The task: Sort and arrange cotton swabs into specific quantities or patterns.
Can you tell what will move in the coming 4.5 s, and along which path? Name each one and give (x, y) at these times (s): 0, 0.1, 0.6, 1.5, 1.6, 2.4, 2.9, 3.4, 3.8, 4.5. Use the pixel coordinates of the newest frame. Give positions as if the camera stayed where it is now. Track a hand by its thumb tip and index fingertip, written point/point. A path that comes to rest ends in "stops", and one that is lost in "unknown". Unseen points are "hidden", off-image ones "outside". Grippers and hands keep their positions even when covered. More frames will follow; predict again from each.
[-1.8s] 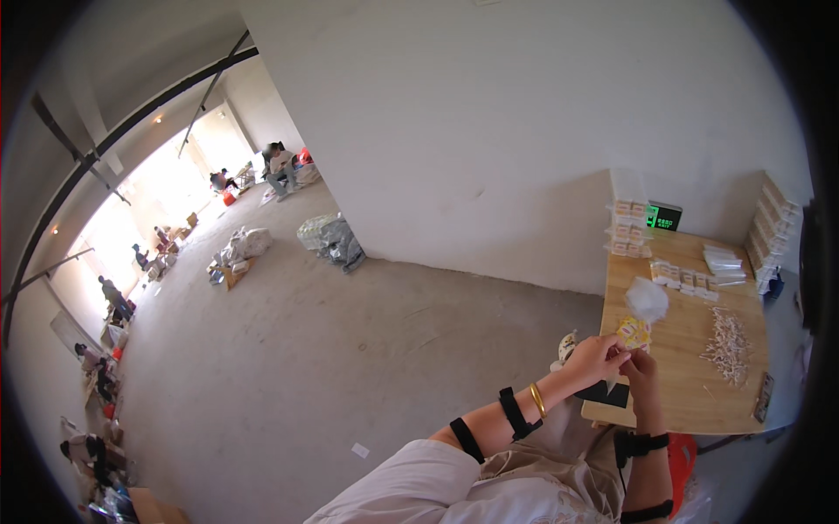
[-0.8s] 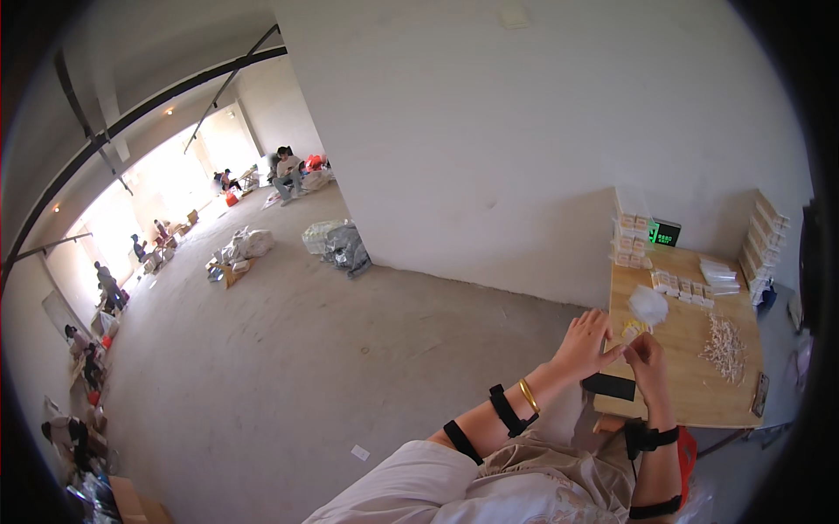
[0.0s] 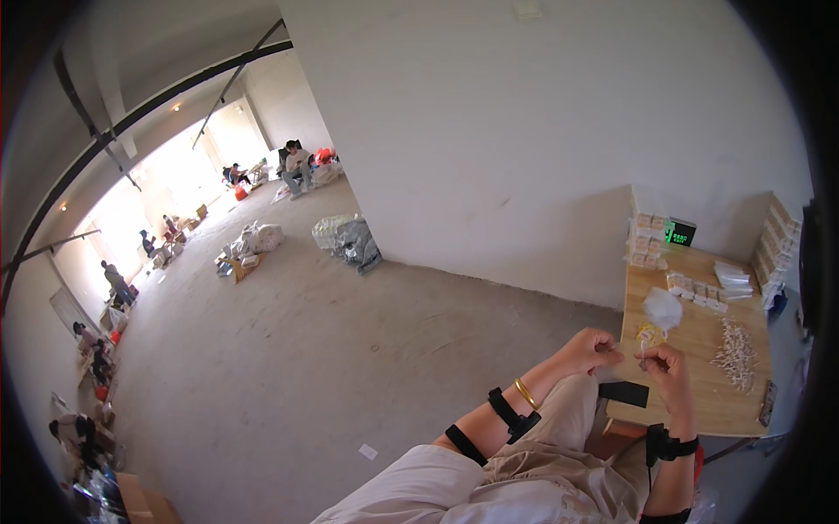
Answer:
small clear plastic bag: (627, 358) (624, 355) (619, 380) (584, 384) (588, 384) (618, 391) (604, 386) stops
single cotton swab: (642, 348) (643, 350) (643, 373) (641, 405) (641, 408) (637, 413) (671, 425) (697, 433) (706, 407) hidden
left hand: (622, 357)/(609, 363) (618, 355)/(603, 361) (612, 396)/(624, 356) (575, 400)/(580, 379) (579, 403)/(585, 379) (607, 411)/(615, 385) (635, 412)/(642, 377) (663, 412)/(670, 387) (666, 410)/(679, 386) (667, 409)/(679, 387)
right hand: (644, 364)/(643, 365) (644, 365)/(642, 367) (616, 384)/(614, 380) (636, 402)/(629, 402) (636, 406)/(630, 406) (632, 413)/(626, 414) (641, 415)/(636, 416) (691, 430)/(695, 432) (704, 409)/(708, 408) (719, 373)/(718, 364)

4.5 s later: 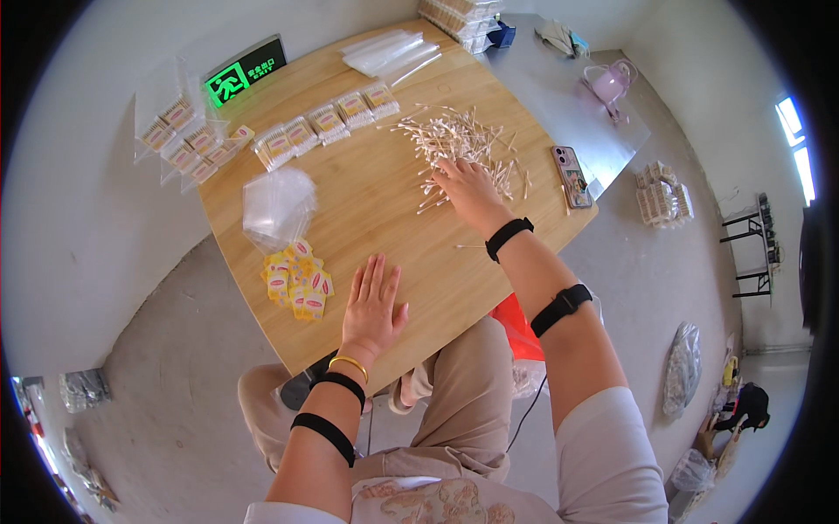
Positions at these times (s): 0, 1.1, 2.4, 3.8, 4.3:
small bunch of cotton swabs: (442, 191) (382, 251) (382, 251) (379, 248) (389, 253)
left hand: (403, 305)/(395, 268) (407, 309)/(410, 290) (406, 308)/(409, 286) (388, 327)/(343, 278) (395, 276)/(369, 236)
right hand: (450, 192)/(440, 183) (449, 247)/(448, 230) (455, 252)/(455, 237) (386, 272)/(391, 272) (410, 266)/(408, 247)

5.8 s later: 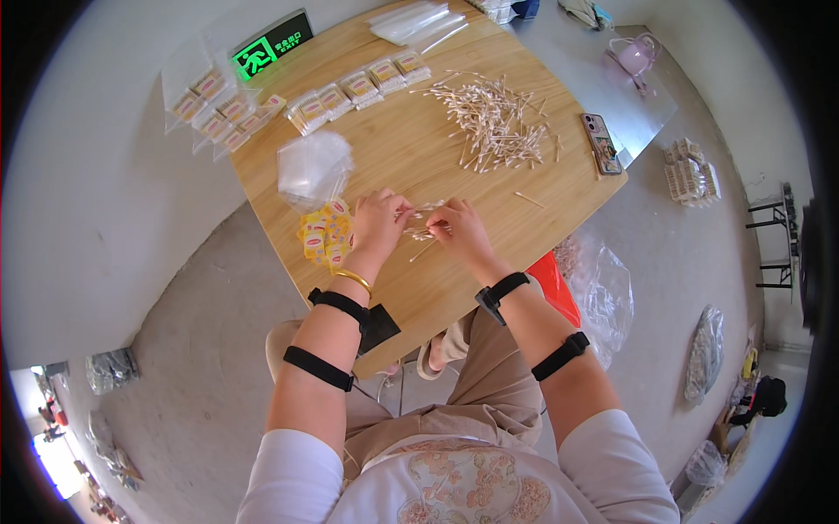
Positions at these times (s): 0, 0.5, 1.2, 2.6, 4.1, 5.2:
left hand: (407, 211)/(404, 209) (437, 251)/(415, 203) (433, 249)/(423, 201) (411, 259)/(393, 224) (422, 227)/(388, 193) (415, 285)/(384, 234)
right hand: (434, 226)/(432, 224) (461, 222)/(462, 196) (453, 223)/(459, 196) (457, 222)/(461, 197) (431, 218)/(431, 189) (438, 262)/(441, 257)

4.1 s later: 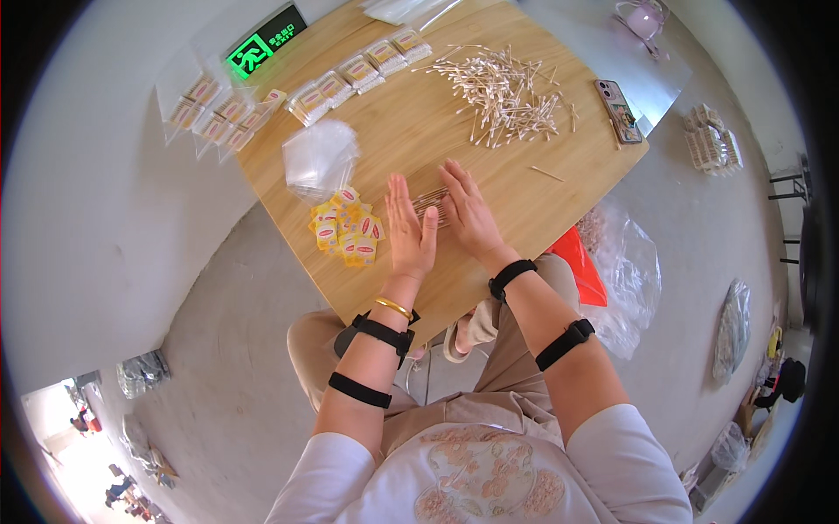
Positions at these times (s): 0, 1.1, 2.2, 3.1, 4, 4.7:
single cotton swab: hidden hidden hidden hidden (439, 234) (479, 306)
left hand: (436, 208)/(400, 176) (435, 269)/(398, 219) (479, 249)/(449, 208) (474, 244)/(446, 205) (446, 262)/(440, 259) (460, 339)/(469, 332)
right hand: (446, 198)/(443, 168) (457, 244)/(459, 239) (454, 196)/(450, 186) (433, 183)/(438, 183) (441, 246)/(437, 241) (487, 311)/(481, 307)

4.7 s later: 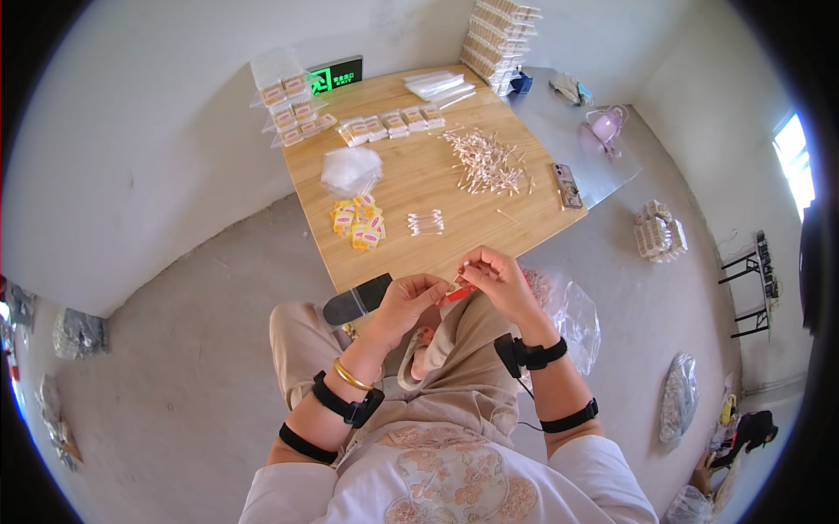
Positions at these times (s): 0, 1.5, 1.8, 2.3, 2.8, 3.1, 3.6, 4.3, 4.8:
small bunch of cotton swabs: (426, 223) (424, 223) (424, 223) (425, 224) (419, 229) (412, 241) (421, 236) stops
small bunch of cotton swabs: hidden hidden hidden hidden hidden hidden (488, 188) (459, 199) (425, 214)
single cotton swab: (454, 283) (497, 232) stops
left hand: (443, 286)/(448, 291) (429, 313)/(410, 294) (430, 312)/(411, 293) (429, 312)/(410, 292) (428, 310)/(411, 293) (424, 310)/(407, 289) (423, 313)/(404, 293) (426, 315)/(406, 297) (432, 292)/(415, 281)
right hand: (466, 265)/(460, 265) (429, 248)/(428, 210) (435, 242)/(427, 215) (431, 246)/(428, 212) (414, 258)/(421, 219) (406, 271)/(413, 232) (489, 208)/(490, 189) (467, 200)/(464, 197) (446, 216)/(445, 207)

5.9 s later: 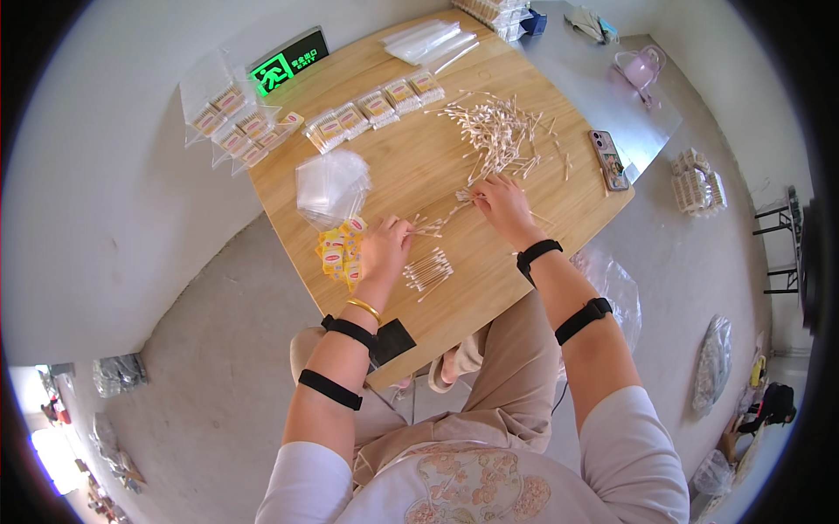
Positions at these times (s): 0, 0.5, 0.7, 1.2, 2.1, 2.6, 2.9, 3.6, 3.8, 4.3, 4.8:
left hand: (408, 236)/(409, 232) (422, 247)/(409, 213) (432, 248)/(415, 204) (437, 247)/(408, 199) (431, 233)/(404, 188) (416, 257)/(400, 213) (412, 256)/(405, 240) (416, 249)/(418, 228) (430, 253)/(428, 218) (422, 232)/(406, 195) (429, 221)/(411, 182)
right hand: (477, 201)/(475, 198) (462, 213)/(462, 206) (477, 228)/(482, 222) (451, 213)/(450, 214) (462, 207)/(460, 207) (447, 232)/(453, 226) (437, 248)/(444, 244) (469, 232)/(472, 232) (468, 230)/(470, 228) (440, 237)/(442, 231) (460, 210)/(459, 201)

